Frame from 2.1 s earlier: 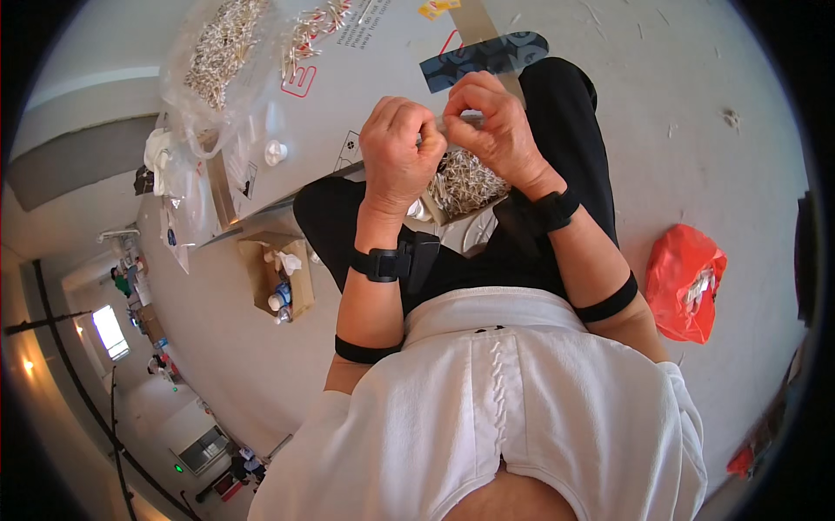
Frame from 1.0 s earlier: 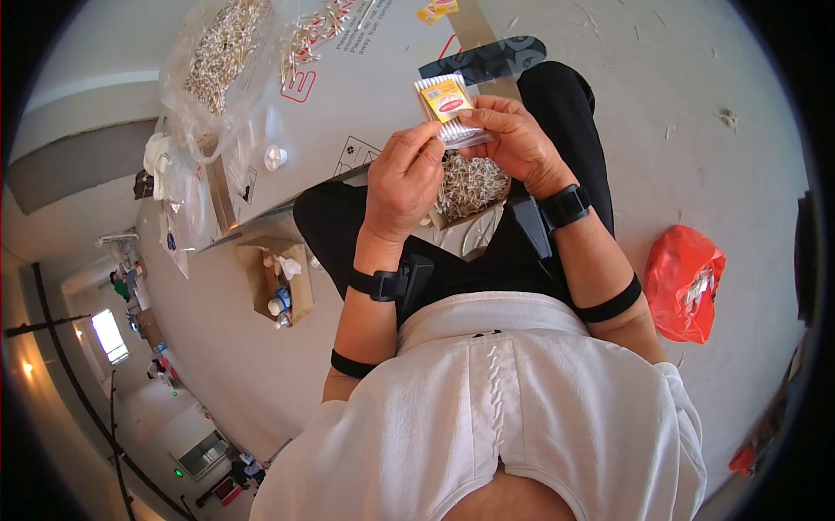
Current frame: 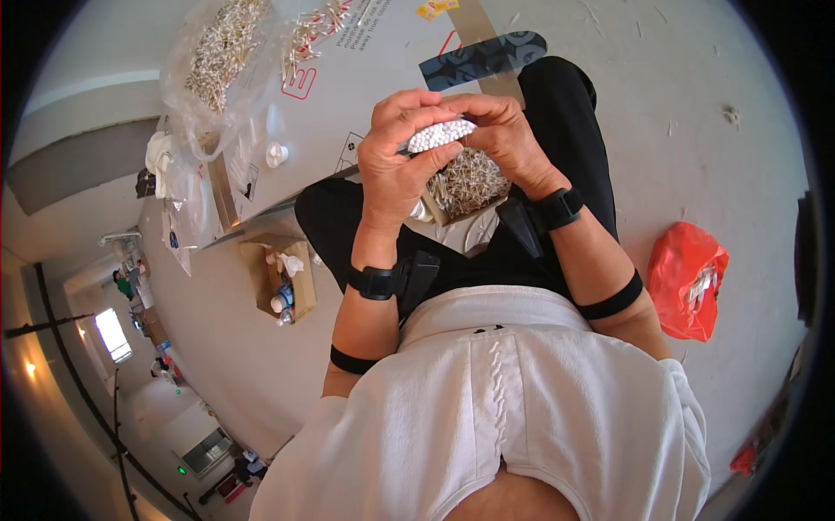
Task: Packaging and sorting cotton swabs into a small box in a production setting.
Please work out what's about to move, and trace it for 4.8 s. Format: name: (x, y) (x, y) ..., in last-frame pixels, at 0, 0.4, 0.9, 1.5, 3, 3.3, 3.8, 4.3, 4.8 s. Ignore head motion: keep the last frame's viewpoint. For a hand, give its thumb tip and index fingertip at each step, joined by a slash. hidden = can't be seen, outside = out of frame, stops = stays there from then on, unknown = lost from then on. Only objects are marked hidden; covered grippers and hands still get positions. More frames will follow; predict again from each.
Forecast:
left hand: (459, 147)/(449, 116) (459, 151)/(453, 121) (459, 151)/(453, 121) (431, 147)/(422, 117) (453, 132)/(438, 111) (449, 142)/(439, 107) (449, 139)/(442, 109) (446, 138)/(438, 113) (446, 136)/(434, 108)

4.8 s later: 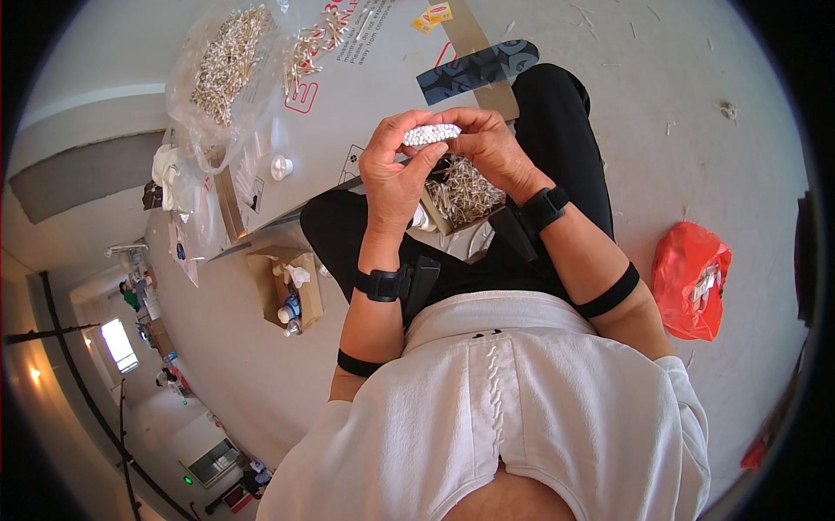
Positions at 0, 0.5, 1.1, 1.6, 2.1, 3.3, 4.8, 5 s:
clear packet of cotton swabs with yellow label: (432, 133) (434, 137) (432, 138) (434, 138) (429, 139) (431, 126) (457, 92) (457, 103)
left hand: (443, 146)/(430, 119) (445, 147)/(436, 125) (445, 147)/(436, 126) (451, 143)/(440, 125) (446, 149)/(434, 126) (435, 136)/(415, 107) (427, 148)/(422, 133) (429, 153)/(424, 139)
right hand: (442, 142)/(430, 121) (442, 142)/(430, 121) (441, 140)/(431, 121) (440, 143)/(429, 129) (439, 143)/(428, 126) (443, 138)/(433, 122) (464, 97)/(457, 92) (466, 100)/(456, 102)

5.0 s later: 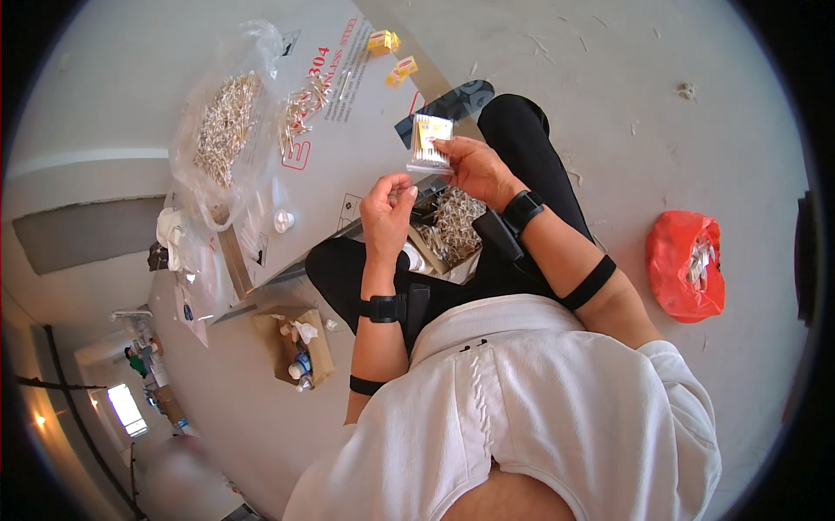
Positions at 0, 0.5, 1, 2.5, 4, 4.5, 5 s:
clear packet of cotton swabs with yellow label: (431, 143) (425, 178) (422, 189) (670, 259) hidden hidden hidden
left hand: (413, 190)/(407, 179) (419, 188)/(419, 201) (417, 195)/(418, 208) (417, 187)/(418, 197) (354, 206)/(336, 199) (297, 156)/(281, 161) (311, 104)/(290, 106)
right hand: (438, 140)/(430, 143) (433, 167)/(425, 169) (435, 173)/(422, 176) (678, 262)/(677, 261) (419, 128)/(420, 118) (366, 95)/(357, 68) (340, 97)/(321, 79)

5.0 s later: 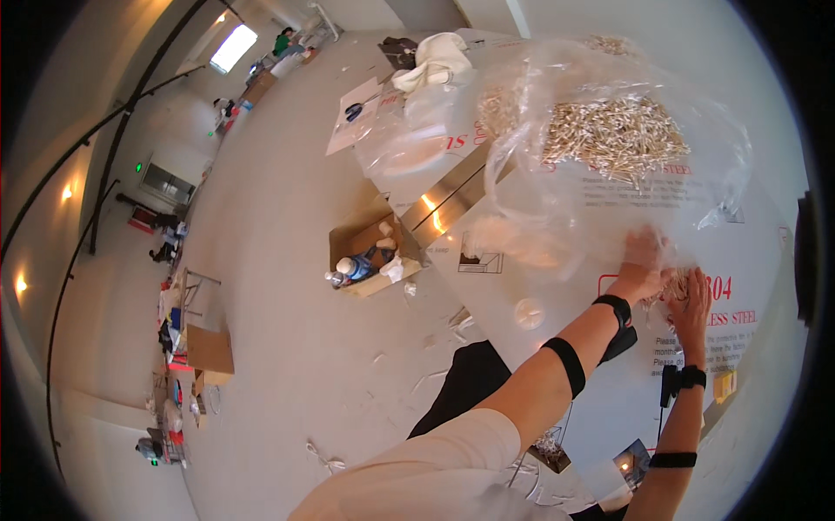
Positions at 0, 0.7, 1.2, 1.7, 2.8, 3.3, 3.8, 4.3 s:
left hand: (668, 273)/(664, 238) (575, 327)/(565, 330) (134, 499)/(86, 476) unknown
right hand: (674, 300)/(694, 271) (710, 407)/(710, 407) unknown

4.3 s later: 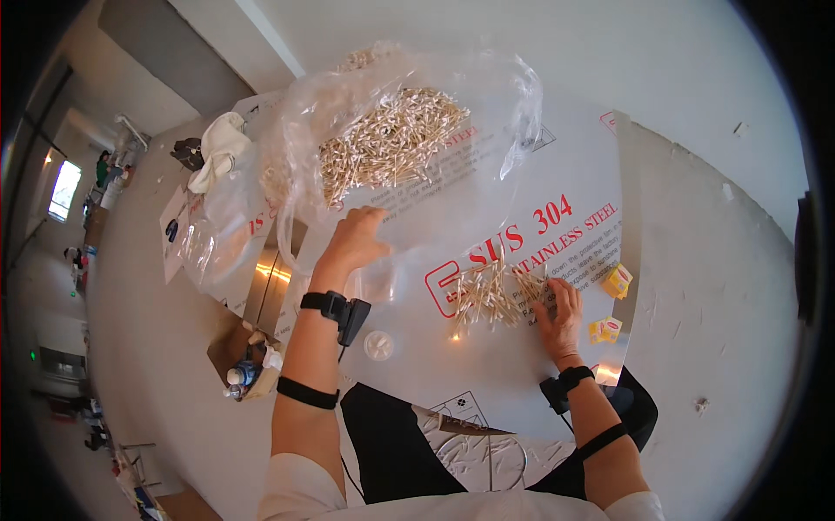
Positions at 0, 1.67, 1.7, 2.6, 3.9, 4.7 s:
single wooden cotton swab: hidden (470, 348) (475, 369) hidden hidden hidden
left hand: (386, 240)/(384, 213) (457, 321)/(458, 318) (467, 360)/(466, 356) (406, 167)/(409, 167) (414, 177)/(406, 176) (474, 432)/(476, 427)

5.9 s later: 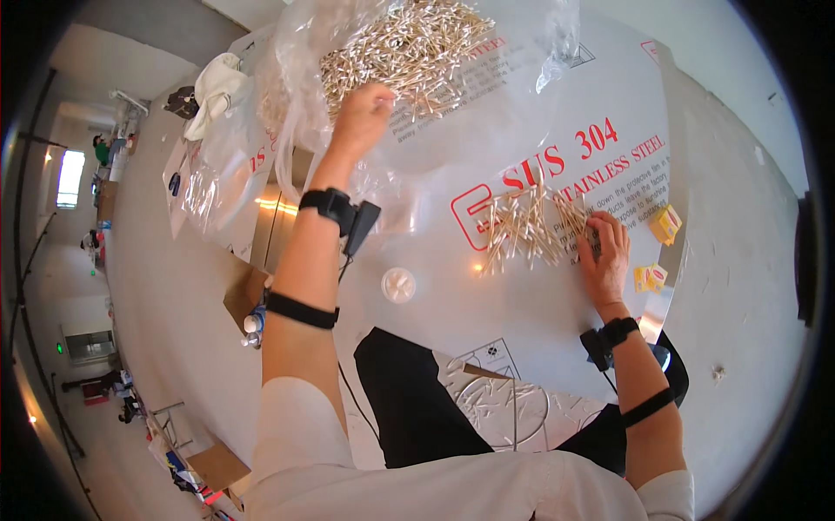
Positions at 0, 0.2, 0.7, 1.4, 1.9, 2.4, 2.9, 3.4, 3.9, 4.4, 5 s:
single wooden cotton swab: hidden hidden hidden hidden hidden hidden hidden hidden (411, 83) (404, 102) (484, 205)
left hand: (393, 107)/(393, 95) (378, 100)/(370, 78) (378, 86)/(383, 76) (430, 126)/(426, 116) (418, 119)/(416, 115) (434, 123)/(432, 117) (425, 98)/(424, 94) (417, 96)/(421, 98) (403, 76)/(402, 76) (397, 97)/(395, 99) (471, 207)/(478, 205)
right hand: (586, 241)/(593, 224) (587, 246)/(595, 229) (588, 248)/(594, 231) (588, 246)/(595, 229) (588, 246)/(594, 230) (586, 247)/(595, 231) (586, 247)/(593, 230) (586, 245)/(593, 230) (586, 244)/(594, 229) (583, 242)/(591, 228) (497, 235)/(498, 202)

